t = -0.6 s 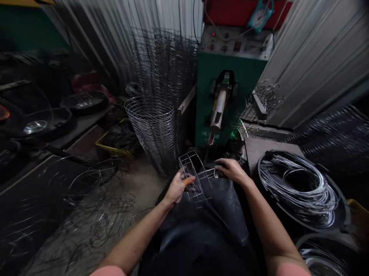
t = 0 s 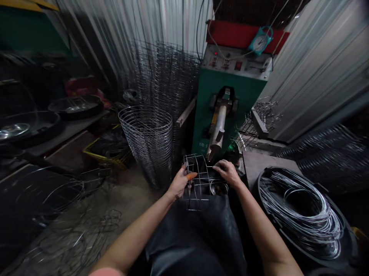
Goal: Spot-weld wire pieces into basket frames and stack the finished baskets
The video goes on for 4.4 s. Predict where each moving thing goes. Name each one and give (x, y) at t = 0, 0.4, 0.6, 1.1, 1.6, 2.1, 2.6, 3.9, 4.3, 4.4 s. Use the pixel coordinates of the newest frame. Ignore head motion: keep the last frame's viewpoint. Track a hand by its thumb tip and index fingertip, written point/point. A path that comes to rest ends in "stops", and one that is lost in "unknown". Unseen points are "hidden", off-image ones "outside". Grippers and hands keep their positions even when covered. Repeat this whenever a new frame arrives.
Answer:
wire basket frame with arched handle: (199, 181) (201, 177) (203, 177) (204, 176) (204, 175) (202, 171) (203, 169) (190, 216) (195, 190) (197, 185)
left hand: (197, 173)/(191, 163) (200, 169)/(194, 160) (200, 167)/(195, 160) (202, 166)/(197, 161) (202, 166)/(196, 160) (199, 162)/(192, 156) (199, 159)/(193, 154) (179, 194)/(175, 191) (189, 179)/(183, 172) (192, 173)/(186, 167)
right hand: (213, 166)/(214, 168) (214, 163)/(215, 165) (214, 161)/(215, 164) (216, 161)/(217, 161) (223, 166)/(227, 169) (218, 162)/(223, 166) (218, 159)/(222, 162) (212, 186)/(218, 190) (215, 173)/(219, 176) (216, 168)/(219, 172)

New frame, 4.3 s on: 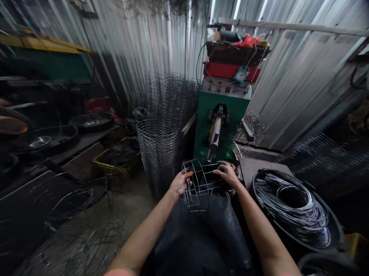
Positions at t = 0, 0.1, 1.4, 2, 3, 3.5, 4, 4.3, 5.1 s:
wire basket frame with arched handle: (198, 183) (199, 180) (202, 170) (191, 182) (201, 221) (201, 222) (203, 223) (207, 218) (209, 213)
left hand: (192, 173)/(188, 169) (195, 170)/(190, 167) (197, 163)/(193, 160) (171, 179)/(170, 171) (195, 166)/(195, 164) (193, 171)/(198, 165) (196, 168)/(201, 165) (197, 165)/(203, 161) (199, 162)/(203, 160)
right hand: (213, 169)/(217, 172) (214, 166)/(217, 170) (215, 162)/(218, 164) (218, 171)/(221, 172) (219, 170)/(216, 170) (217, 173)/(215, 171) (219, 175)/(213, 168) (221, 170)/(215, 164) (218, 166)/(216, 165)

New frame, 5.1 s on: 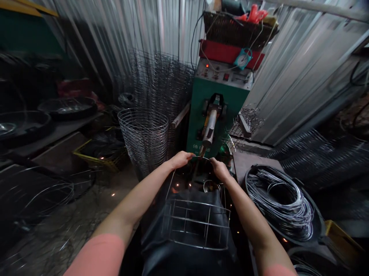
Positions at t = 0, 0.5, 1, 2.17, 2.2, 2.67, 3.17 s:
wire basket frame with arched handle: (199, 213) (197, 213) (195, 211) (197, 225) (197, 225) (197, 208) (193, 214)
left hand: (191, 158)/(196, 157) (192, 158)/(196, 157) (192, 158)/(195, 157) (195, 164)/(194, 156) (190, 168)/(189, 161) (172, 212)/(178, 205) (179, 210)/(177, 203)
right hand: (212, 163)/(209, 162) (211, 163)/(209, 163) (211, 163)/(209, 164) (212, 245)/(206, 240) (215, 243)/(209, 239) (223, 223)/(217, 219) (214, 236)/(207, 230)

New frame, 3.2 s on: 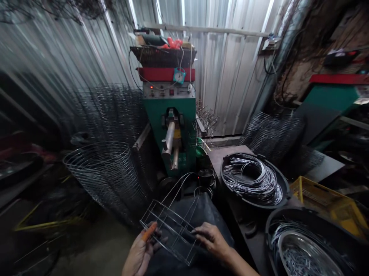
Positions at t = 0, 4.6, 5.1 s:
right hand: (196, 237)/(190, 234) (216, 122)/(217, 124) (213, 127)/(213, 126)

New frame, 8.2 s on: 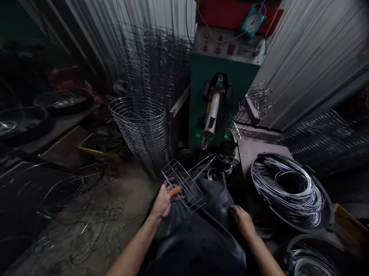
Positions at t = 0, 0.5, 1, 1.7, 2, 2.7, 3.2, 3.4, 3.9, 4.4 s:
wire basket frame with arched handle: (184, 183) (182, 187) (183, 191) (185, 203) (184, 197) (182, 183) (185, 175) (184, 177) (184, 173) (186, 174)
left hand: (180, 188)/(173, 179) (176, 197)/(171, 187) (177, 202)/(171, 189) (192, 187)/(185, 168) (207, 182)/(204, 173) (203, 165)/(200, 161) (205, 156)/(200, 154) (204, 155)/(200, 154) (202, 152)/(197, 151) (202, 159)/(197, 146)
right hand: (233, 210)/(228, 208) (209, 171)/(210, 178) (214, 175)/(213, 181) (208, 175)/(209, 182) (211, 173)/(211, 180) (208, 157)/(208, 162) (208, 150)/(207, 154) (208, 149)/(207, 154) (202, 181)/(197, 182) (204, 179)/(199, 181)

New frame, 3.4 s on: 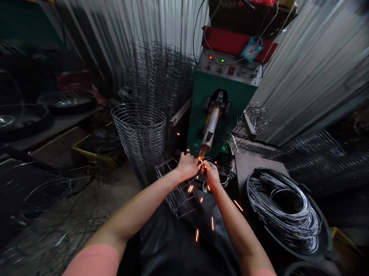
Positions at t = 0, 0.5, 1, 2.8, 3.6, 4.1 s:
wire basket frame with arched handle: (178, 189) (177, 184) (180, 186) (181, 195) (176, 200) (175, 198)
left hand: (200, 166)/(196, 165) (198, 163)/(193, 162) (197, 171)/(194, 157) (174, 194)/(169, 193) (168, 203)/(164, 199) (167, 200)/(163, 196)
right hand: (204, 160)/(203, 165) (195, 194)/(191, 195) (197, 192)/(192, 193) unknown

